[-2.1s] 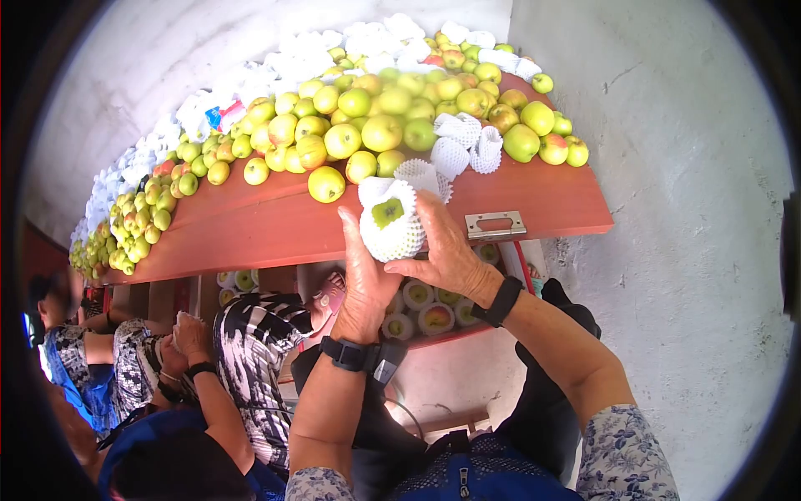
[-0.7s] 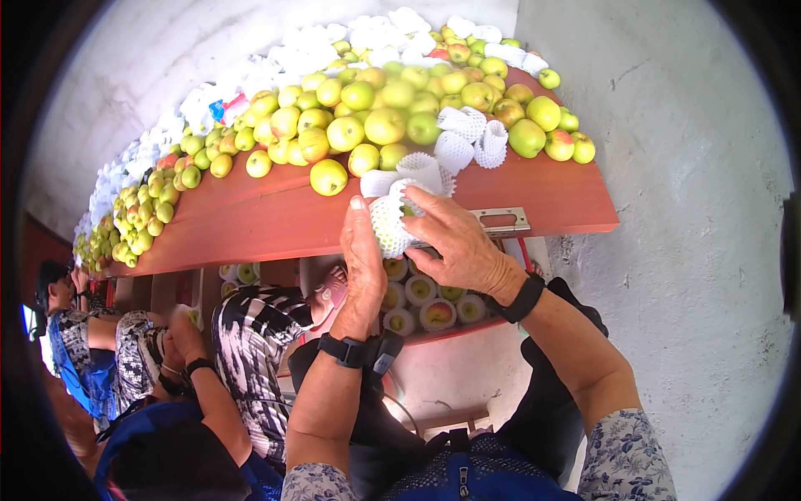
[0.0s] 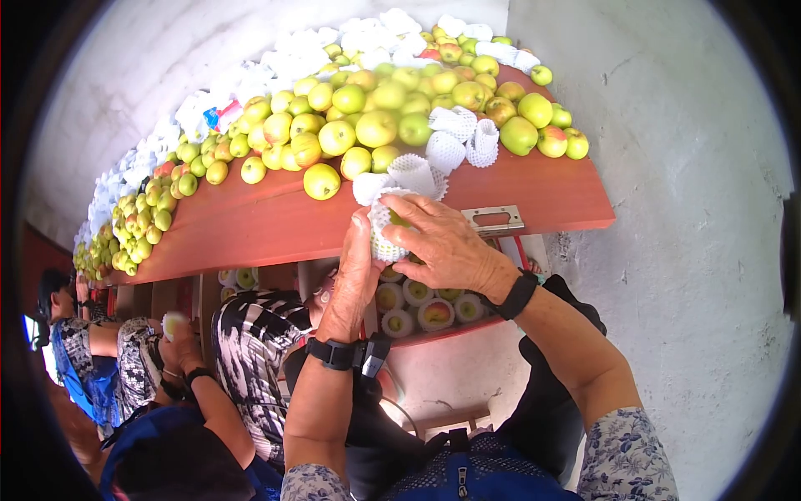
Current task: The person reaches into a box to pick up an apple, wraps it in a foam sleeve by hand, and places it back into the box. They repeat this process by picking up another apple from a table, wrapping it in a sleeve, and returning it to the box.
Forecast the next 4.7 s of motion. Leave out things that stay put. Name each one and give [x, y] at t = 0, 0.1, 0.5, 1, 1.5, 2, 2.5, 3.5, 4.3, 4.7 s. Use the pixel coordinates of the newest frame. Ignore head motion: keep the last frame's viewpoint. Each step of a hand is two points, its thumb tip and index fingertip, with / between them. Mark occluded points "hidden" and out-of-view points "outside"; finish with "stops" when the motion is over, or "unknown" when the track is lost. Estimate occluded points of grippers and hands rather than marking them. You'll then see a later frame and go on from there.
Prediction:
green apple: [394, 224] [396, 224] [393, 224] [387, 214] [396, 216] [382, 212] [369, 208] [373, 206] [402, 224] [405, 223]
white foam net sleeve: [388, 228] [391, 230] [386, 231] [382, 224] [393, 223] [383, 221] [370, 217] [374, 215] [402, 229] [405, 225]
left hand: [351, 207]/[386, 200] [362, 211]/[388, 204] [365, 209]/[387, 202] [344, 204]/[378, 192] [354, 208]/[386, 191] [341, 212]/[376, 187] [330, 210]/[365, 186] [344, 206]/[377, 186] [358, 209]/[395, 193] [378, 215]/[389, 197]
right hand: [398, 265]/[389, 230] [397, 265]/[388, 231] [394, 265]/[387, 233] [404, 244]/[402, 212] [403, 244]/[401, 190] [400, 242]/[416, 210] [405, 233]/[419, 209] [417, 242]/[413, 235] [395, 284]/[413, 174] [397, 265]/[408, 173]

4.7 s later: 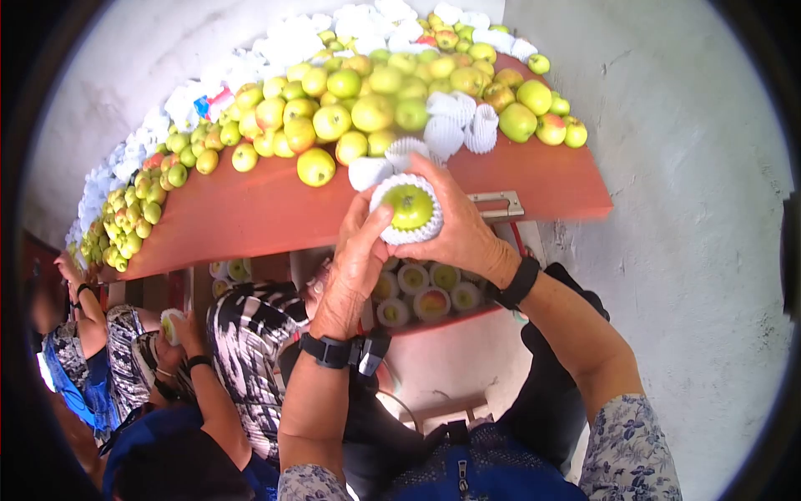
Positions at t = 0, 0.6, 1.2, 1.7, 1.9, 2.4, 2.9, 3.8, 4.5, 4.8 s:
green apple: [407, 208] [402, 208] [395, 201] [409, 215] [423, 224] [446, 236] [470, 267] [492, 285] stops
white foam net sleeve: [407, 210] [406, 211] [402, 204] [409, 217] [422, 227] [446, 240] [469, 269] [492, 286] [494, 292] [491, 293]
left hand: [380, 199]/[389, 182] [394, 202]/[396, 181] [382, 192]/[395, 175] [410, 210]/[395, 187] [429, 219]/[410, 196] [449, 227]/[432, 209] [445, 233]/[428, 223] [435, 252]/[426, 230] [439, 263]/[432, 239] [434, 267]/[428, 245]
right hand: [399, 252]/[411, 156] [413, 266]/[439, 154] [406, 253]/[411, 166] [423, 233]/[415, 187] [435, 222]/[423, 198] [453, 249]/[440, 222] [483, 281]/[456, 249] [495, 295]/[497, 279] [489, 289]/[489, 275] [491, 289]/[492, 279]

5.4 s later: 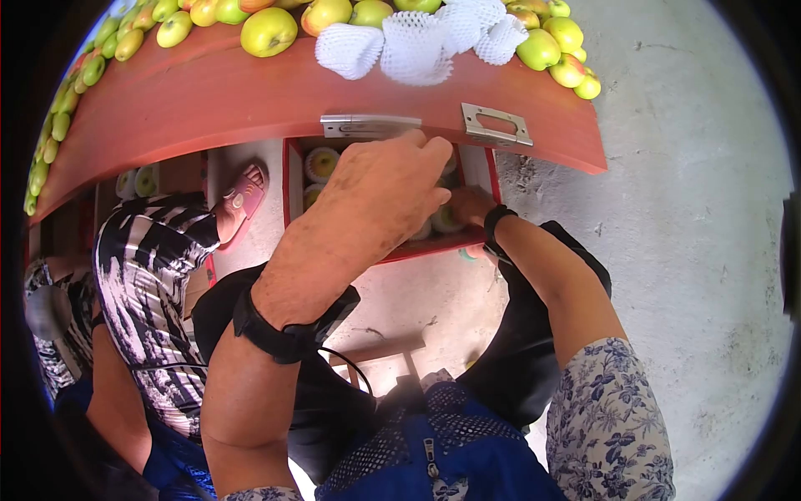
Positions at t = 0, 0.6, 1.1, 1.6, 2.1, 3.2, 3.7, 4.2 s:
green apple: [447, 218] [447, 217] [456, 214] [466, 209] stops
white foam net sleeve: [446, 220] [444, 218] [454, 215] [466, 211] stops
white foam net sleeve: [417, 49] [417, 49] [417, 49] [417, 49] [424, 36] [457, 46] [448, 73] [420, 80]
left hand: [435, 193]/[433, 163] [433, 198]/[436, 166] [411, 192]/[405, 169] [370, 104]/[351, 108] [300, 28]/[292, 26] [447, 39]/[448, 27] [462, 40]/[453, 35] [416, 47]/[421, 54]
right hand: [456, 211]/[453, 207] [450, 233]/[453, 234] [444, 233]/[440, 231] [449, 149]/[440, 150] [417, 105]/[414, 92] [498, 38]/[479, 21] [462, 53]/[459, 45] [523, 27]/[524, 24]

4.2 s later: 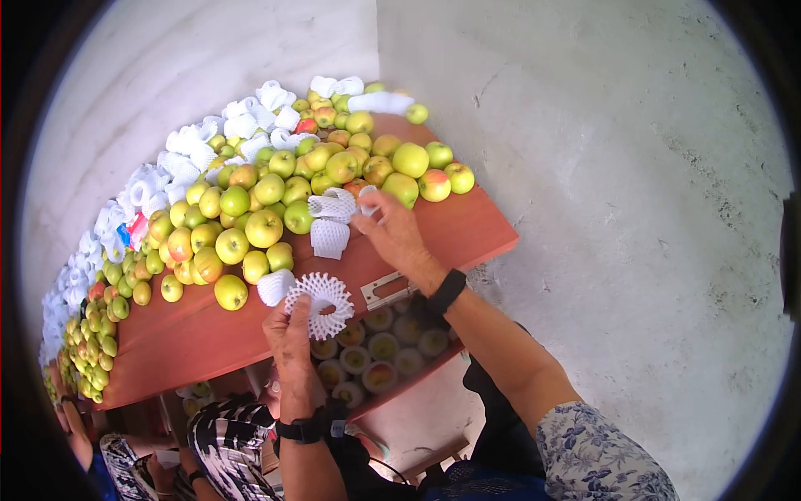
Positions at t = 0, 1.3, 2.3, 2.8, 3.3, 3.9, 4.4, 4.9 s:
white foam net sleeve: [319, 306] [323, 299] [312, 302] [337, 307] [345, 298] [342, 294] [343, 309] [333, 313]
yellow-green apple with a blush: [399, 190] [399, 194] [398, 200] [407, 204] [420, 208] [420, 206] [335, 273] [323, 285]
left hand: [301, 295]/[309, 291] [305, 295]/[315, 291] [295, 296]/[306, 298] [320, 298]/[326, 310] [325, 292]/[331, 296] [323, 291]/[327, 294] [319, 295]/[320, 304] [311, 291]/[322, 285]
right hand: [353, 223]/[358, 211] [400, 210]/[398, 187] [391, 218]/[400, 187] [405, 226]/[410, 188] [417, 229]/[414, 186] [423, 216]/[416, 189] [345, 310]/[315, 245] [327, 321]/[309, 257]

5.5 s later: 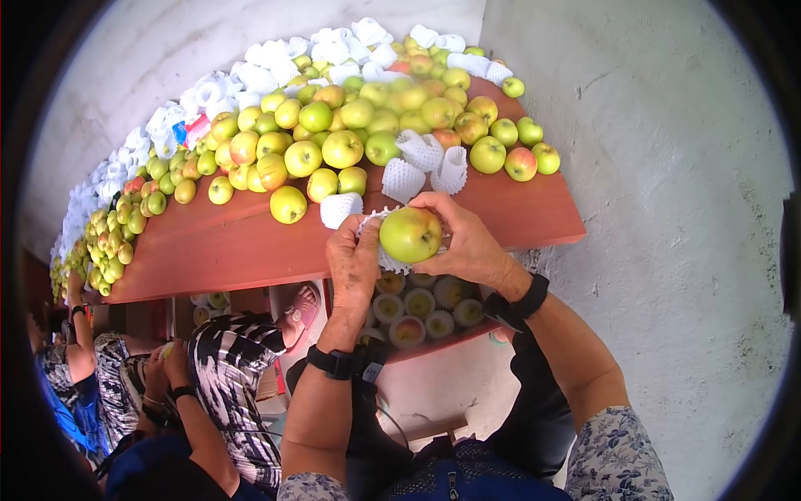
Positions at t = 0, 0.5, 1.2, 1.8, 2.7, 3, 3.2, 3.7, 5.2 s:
white foam net sleeve: [389, 243] [375, 228] [371, 239] [377, 239] [379, 234] [378, 234] [380, 231] [379, 215] [377, 224]
yellow-green apple with a blush: [411, 234] [396, 229] [373, 238] [380, 236] [383, 233] [383, 234] [385, 232] [387, 218] [384, 224]
left hand: [375, 217]/[383, 226] [395, 229]/[370, 212] [372, 243]/[354, 205] [384, 236]/[364, 212] [347, 228]/[350, 217] [348, 235]/[347, 226] [351, 238]/[351, 229] [389, 246]/[370, 236] [376, 255]/[368, 249]
right hand: [414, 266]/[413, 207] [399, 256]/[398, 201] [401, 215]/[384, 213] [403, 212]/[406, 205] [387, 247]/[387, 209] [380, 250]/[386, 209] [380, 247]/[392, 207] [388, 226]/[390, 192] [376, 230]/[388, 184]

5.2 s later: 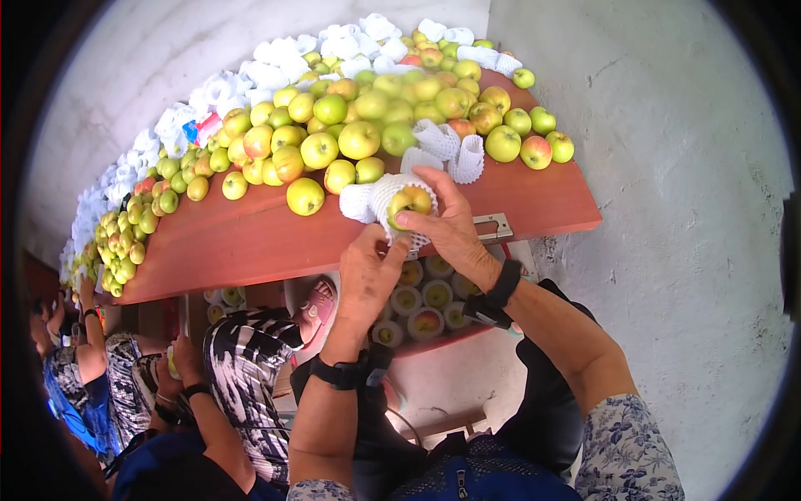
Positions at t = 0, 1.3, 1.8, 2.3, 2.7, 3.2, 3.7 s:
white foam net sleeve: [400, 210] [392, 199] [390, 202] [383, 195] [398, 205] [396, 210] [384, 192]
yellow-green apple with a blush: [408, 209] [395, 204] [393, 207] [383, 201] [398, 205] [394, 209] [384, 197]
left hand: [400, 242]/[391, 237] [403, 214]/[359, 177] [402, 209]/[361, 191] [379, 202]/[358, 186] [407, 208]/[374, 176] [407, 206]/[369, 187] [381, 202]/[358, 177]
right hand: [401, 215]/[410, 170] [418, 202]/[410, 175] [418, 199]/[414, 188] [403, 214]/[403, 171] [419, 202]/[410, 176] [413, 206]/[407, 196] [394, 226]/[399, 160]

